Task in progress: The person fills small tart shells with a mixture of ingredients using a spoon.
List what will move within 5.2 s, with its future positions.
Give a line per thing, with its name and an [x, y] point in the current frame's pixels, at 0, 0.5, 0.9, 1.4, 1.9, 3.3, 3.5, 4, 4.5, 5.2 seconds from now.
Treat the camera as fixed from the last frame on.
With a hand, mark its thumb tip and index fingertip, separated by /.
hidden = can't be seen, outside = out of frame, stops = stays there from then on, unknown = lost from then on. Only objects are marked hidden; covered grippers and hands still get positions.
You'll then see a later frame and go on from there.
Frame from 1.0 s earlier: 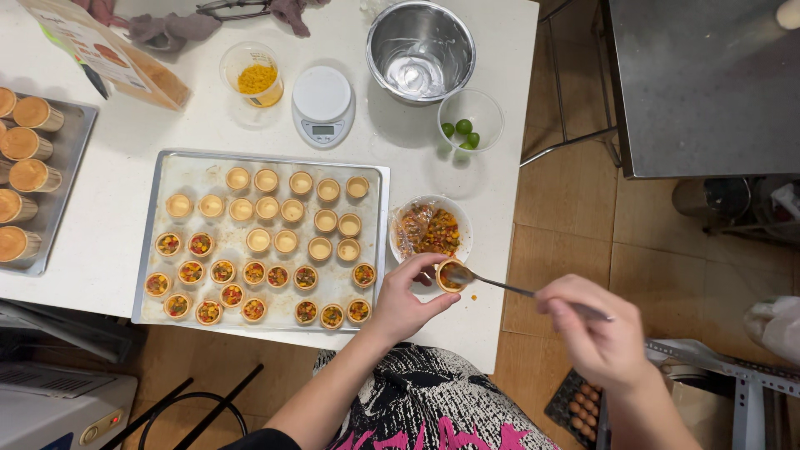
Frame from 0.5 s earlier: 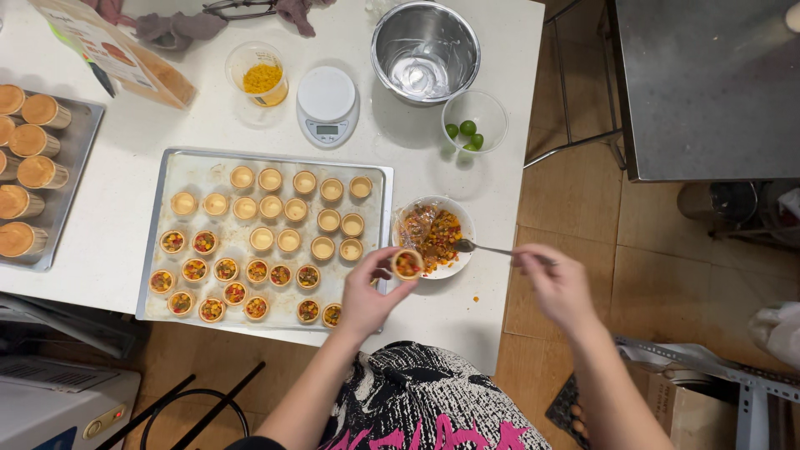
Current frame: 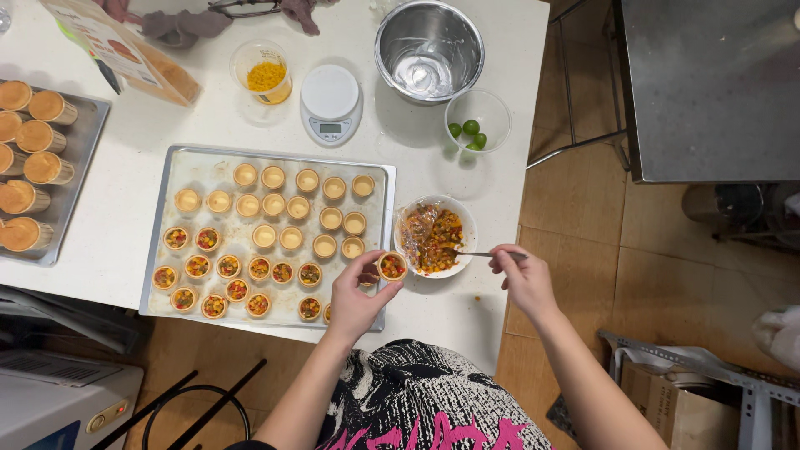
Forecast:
small filled tart shell: [391, 266] [415, 265] [452, 256] [454, 253] [450, 254] [456, 266] stops
long metal spoon: [482, 254] [518, 248] [539, 267] [523, 287] [536, 297] [552, 300] [554, 309] [546, 307] [544, 285] [575, 290]
left hand: [400, 285]/[384, 254] [421, 284]/[409, 252] [456, 277]/[444, 242] [460, 273]/[446, 237] [453, 278]/[443, 237] [456, 289]/[452, 246] stops
right hand: [499, 255]/[490, 255] [552, 247]/[539, 247] [583, 278]/[567, 271] [547, 305]/[542, 300] [576, 323]/[565, 316] [583, 328]/[576, 320] [586, 337]/[579, 331] [584, 332]/[575, 326] [599, 294]/[579, 287] [628, 306]/[609, 296]

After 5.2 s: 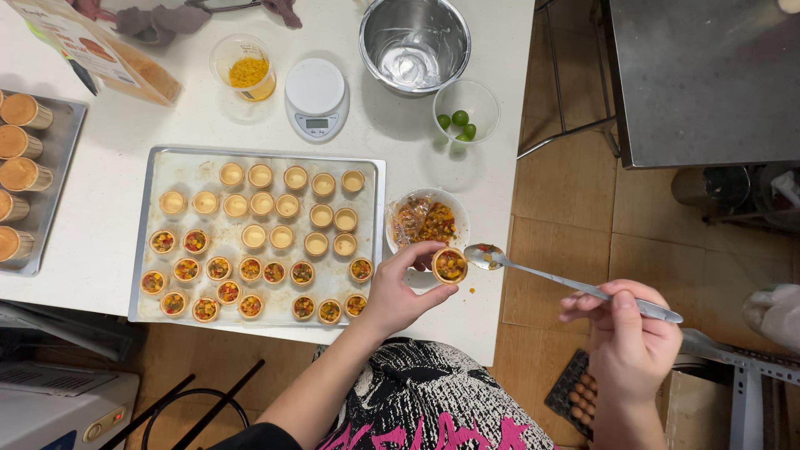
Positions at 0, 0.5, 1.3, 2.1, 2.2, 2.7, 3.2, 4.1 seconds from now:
small filled tart shell: [450, 266] [449, 267] [450, 271] [448, 259] [446, 256] [424, 239] [400, 253] [434, 245]
long metal spoon: [569, 283] [556, 289] [537, 280] [571, 282] [571, 284] [530, 280] [466, 236] [525, 278]
left hand: [453, 289]/[443, 248] [454, 290]/[442, 248] [455, 296]/[443, 253] [452, 281]/[440, 243] [452, 277]/[439, 241] [432, 259]/[418, 224] [409, 271]/[394, 239] [440, 266]/[428, 231]
right hand: [622, 297]/[603, 287] [612, 298]/[595, 294] [589, 284]/[572, 281] [627, 299]/[607, 292] [630, 295]/[606, 297] [606, 274]/[551, 272] [482, 214]/[473, 229] [553, 295]/[540, 282]

